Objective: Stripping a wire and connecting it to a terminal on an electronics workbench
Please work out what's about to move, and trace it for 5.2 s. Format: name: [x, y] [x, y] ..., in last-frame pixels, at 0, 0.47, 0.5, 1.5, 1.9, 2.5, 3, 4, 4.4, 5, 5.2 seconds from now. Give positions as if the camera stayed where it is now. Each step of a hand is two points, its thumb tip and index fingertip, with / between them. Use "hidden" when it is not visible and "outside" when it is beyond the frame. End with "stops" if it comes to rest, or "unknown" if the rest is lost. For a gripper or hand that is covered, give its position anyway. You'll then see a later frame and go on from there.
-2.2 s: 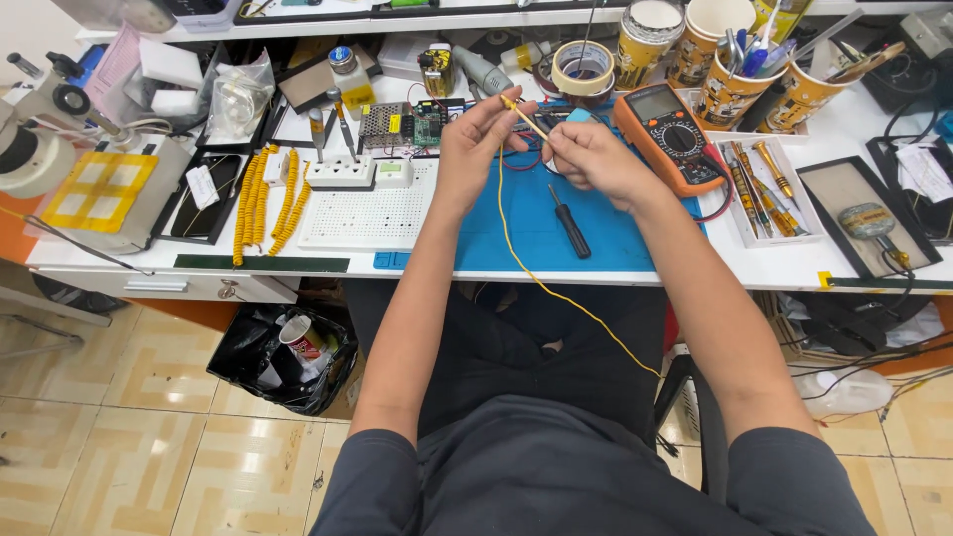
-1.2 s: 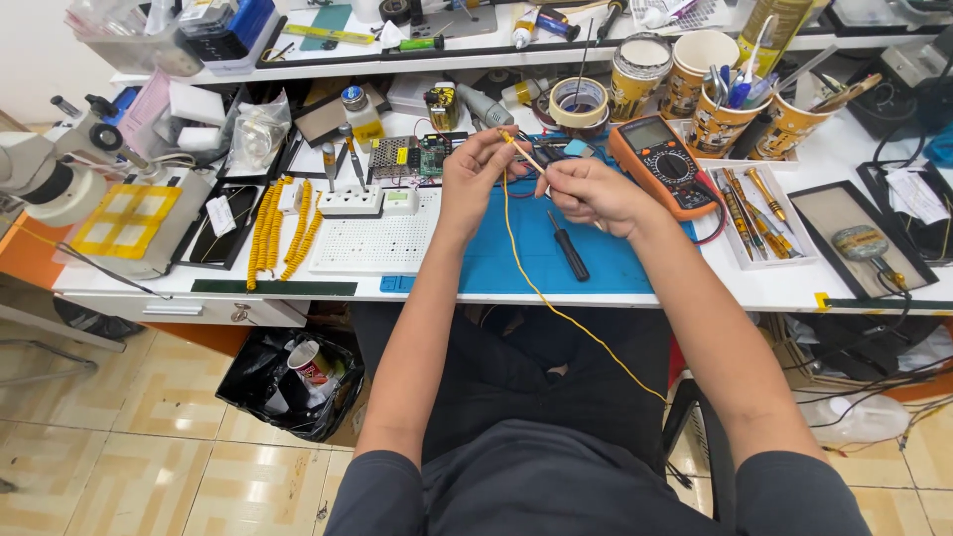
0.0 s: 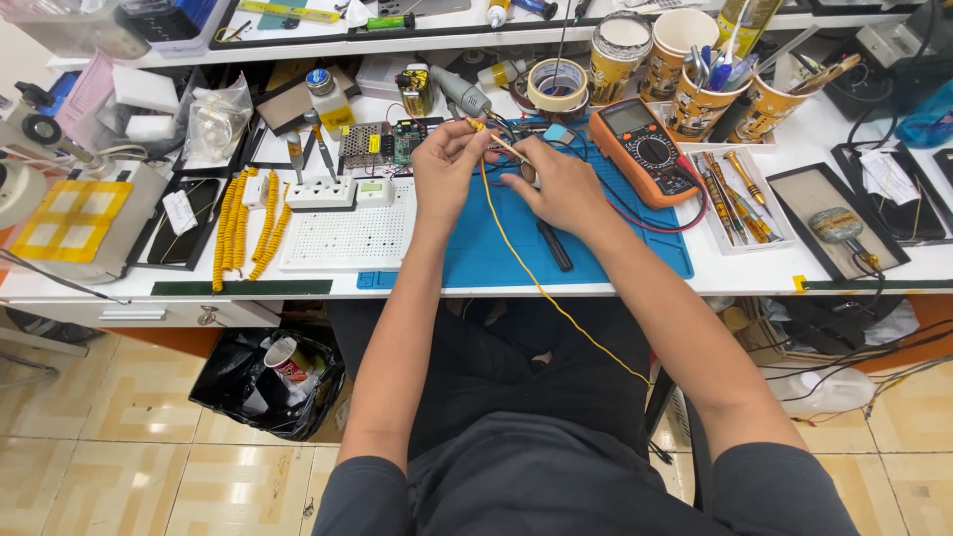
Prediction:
thin wooden stick: [520, 156] [520, 151] [520, 150] [485, 208] [483, 219] hidden hidden [446, 209] [454, 204] [468, 196] [473, 193]
orange multimeter: [643, 152] [643, 152] [643, 152] [637, 145] [621, 98] [574, 119] [576, 119] [577, 132] [589, 145] [628, 134] [636, 134]
left hand: [488, 131]/[482, 118] [496, 137]/[491, 109] [495, 136]/[491, 109] [467, 128]/[478, 121] [522, 144]/[505, 122] [556, 167]/[547, 117] [558, 162]/[541, 117] [528, 153]/[531, 134] [531, 153]/[531, 143] [463, 122]/[489, 132] [454, 115]/[485, 114]
right hand: [510, 176]/[515, 155] [520, 152]/[517, 162] [519, 153]/[517, 165] [609, 165]/[658, 121] [665, 72]/[604, 72] [600, 102]/[564, 112] [600, 104]/[570, 99] [576, 115]/[575, 102] [610, 106]/[561, 126] [606, 117]/[651, 104] [617, 113]/[654, 105]

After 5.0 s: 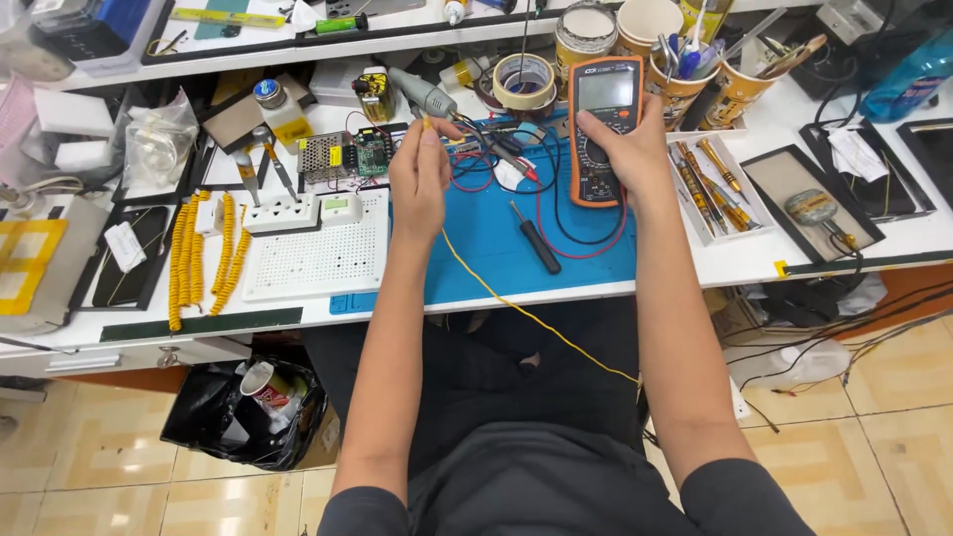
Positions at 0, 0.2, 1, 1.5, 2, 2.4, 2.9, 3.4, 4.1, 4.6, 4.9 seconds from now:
thin wooden stick: [442, 210] [447, 207] [491, 166] [474, 182] [487, 209] [479, 193] [479, 200] [477, 199] [487, 203] stops
left hand: [429, 133]/[459, 141] [419, 125]/[452, 122] [444, 138]/[463, 117] [430, 176]/[433, 169] [441, 184]/[454, 171] [430, 179]/[449, 167] [433, 179]/[453, 173] [434, 180]/[456, 192] [455, 186]/[458, 165] [453, 186]/[459, 179] [458, 187]/[460, 166]
right hand: [580, 115]/[625, 98] [591, 110]/[628, 99] [499, 174]/[488, 164] [488, 184]/[483, 185] [493, 207]/[491, 222] [487, 197]/[477, 188] [484, 199]/[476, 213] [487, 200]/[476, 200] [490, 194]/[489, 215] [483, 189]/[493, 197] [485, 197]/[478, 208]

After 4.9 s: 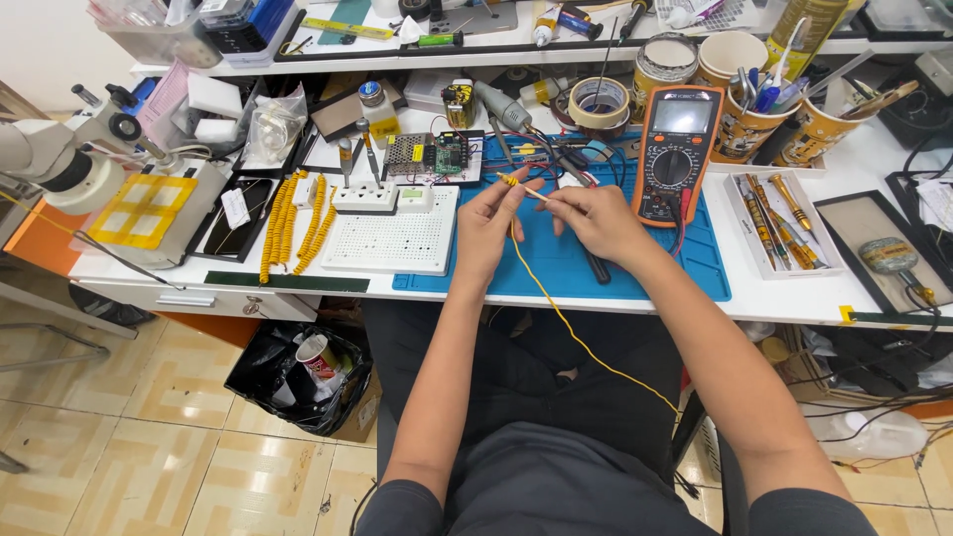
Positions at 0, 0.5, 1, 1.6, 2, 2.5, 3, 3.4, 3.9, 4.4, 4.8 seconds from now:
yellow wire: [551, 302] [550, 302] [546, 302] [535, 314] stops
left hand: [524, 186]/[528, 168] [522, 185]/[526, 177] [512, 181]/[506, 195] [516, 184]/[505, 194] [516, 185]/[514, 163] [518, 188]/[513, 182] [511, 186]/[516, 177] [513, 190]/[523, 173] [515, 190]/[515, 175] [509, 189]/[500, 160] [519, 192]/[511, 178]
right hand: [547, 199]/[539, 209] [549, 209]/[543, 215] [545, 200]/[542, 190] [548, 205]/[550, 209] [551, 199]/[551, 209] [541, 213]/[542, 216] [549, 202]/[549, 205] [555, 197]/[556, 200] [549, 199]/[553, 204] [546, 204]/[549, 216] [546, 205]/[550, 216]

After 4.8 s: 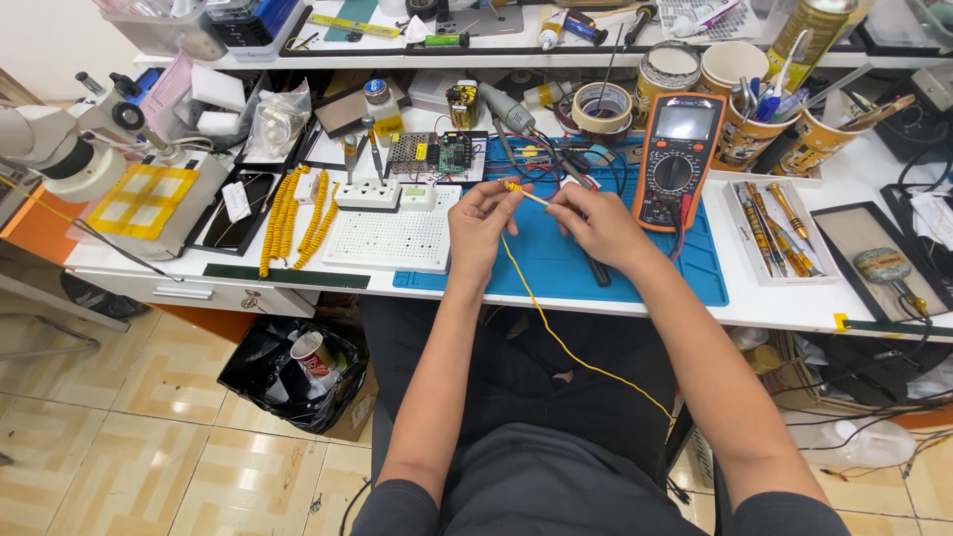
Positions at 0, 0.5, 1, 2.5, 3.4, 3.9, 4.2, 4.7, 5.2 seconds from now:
yellow wire: [541, 313] [539, 312] [540, 315] [531, 317] [527, 340] stops
thin wooden stick: [548, 204] [548, 205] [542, 203] [545, 213] [543, 238] [522, 225] [533, 228] [517, 219] [517, 214]
black-handled screwdriver: [597, 270] [597, 270] [597, 270] [597, 270] [579, 242] [571, 212] [527, 196] [535, 199] [535, 199]
left hand: [524, 192]/[516, 178] [521, 188]/[519, 177] [525, 191]/[519, 187] [529, 199]/[526, 174] [500, 220]/[494, 203] [474, 208]/[471, 193] [489, 205]/[483, 192] [499, 206]/[492, 198] [506, 208]/[497, 192]
right hand: [550, 206]/[553, 217] [550, 202]/[547, 206] [544, 203]/[542, 203] [546, 216]/[533, 223] [567, 260]/[567, 229] [587, 225]/[578, 199] [537, 197]/[525, 183] [514, 229]/[510, 215] [522, 214]/[515, 216]

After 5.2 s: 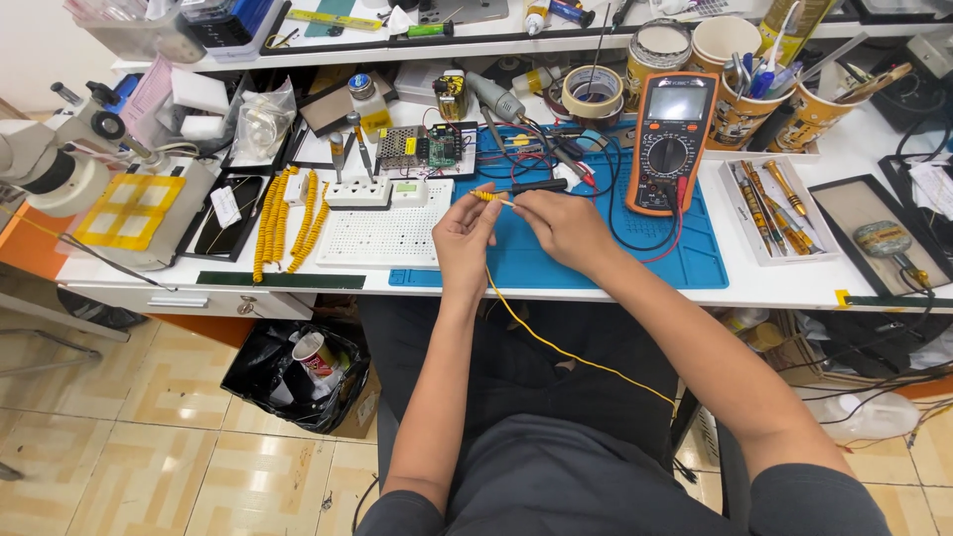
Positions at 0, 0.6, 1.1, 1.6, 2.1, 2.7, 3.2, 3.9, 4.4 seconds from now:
yellow wire: [526, 329] [526, 327] [527, 312] [526, 318] [531, 309] [531, 313] [530, 311] [531, 314] [530, 305]
thin wooden stick: [512, 205] [520, 220] [510, 213] [522, 219] [519, 221] [516, 225] [521, 223] [516, 224] [524, 219]
left hand: [501, 200]/[491, 183] [509, 214]/[505, 196] [494, 201]/[484, 206] [509, 207]/[503, 192] [504, 207]/[495, 203] [506, 209]/[490, 217] [510, 210]/[505, 193] [508, 210]/[494, 210] [507, 213]/[506, 186]
right hand: [518, 205]/[511, 207] [522, 217]/[533, 240] [518, 220]/[519, 213] [527, 221]/[525, 226] [516, 237]/[516, 220] [524, 229]/[524, 231] [527, 223]/[531, 240] [524, 228]/[523, 229] [531, 221]/[532, 237]

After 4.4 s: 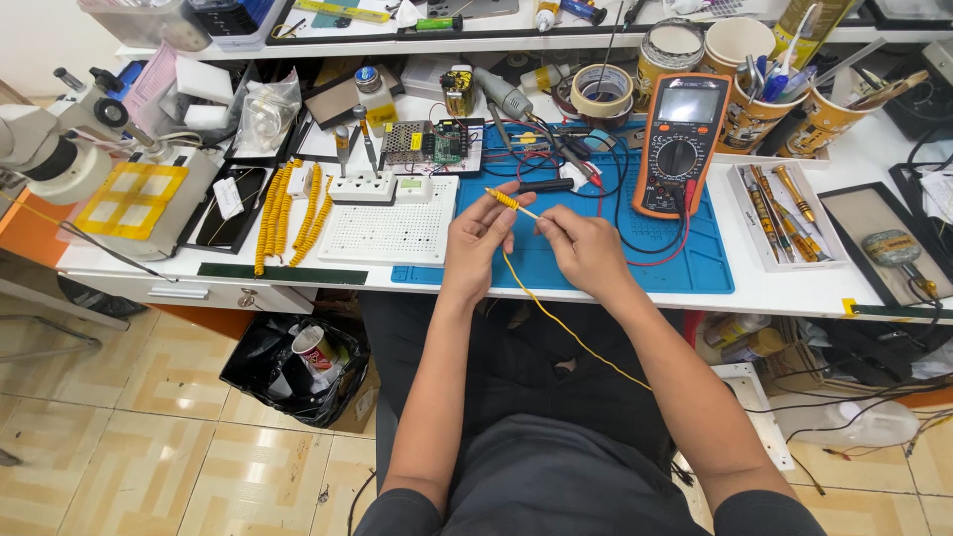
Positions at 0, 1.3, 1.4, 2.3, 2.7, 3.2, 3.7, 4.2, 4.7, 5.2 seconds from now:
yellow wire: [538, 304] [528, 305] [528, 306] [528, 311] [528, 318] [529, 314] [529, 317] [531, 316] [519, 297] [524, 296]
thin wooden stick: [533, 216] [535, 214] [534, 215] [533, 221] [538, 229] [527, 229] [535, 227] [533, 225] [513, 224] [519, 229]
left hand: [516, 210]/[516, 183] [520, 210]/[518, 183] [520, 210]/[519, 183] [524, 218]/[515, 193] [523, 217]/[513, 203] [520, 227]/[498, 211] [532, 224]/[525, 194] [531, 221]/[521, 202] [498, 213]/[481, 207] [503, 212]/[478, 214]
right hand: [540, 218]/[541, 235] [543, 217]/[547, 227] [544, 219]/[548, 228] [540, 221]/[540, 237] [533, 235]/[530, 224] [528, 228]/[528, 236] [542, 227]/[536, 239] [539, 228]/[529, 237] [528, 232]/[522, 215] [540, 236]/[529, 223]

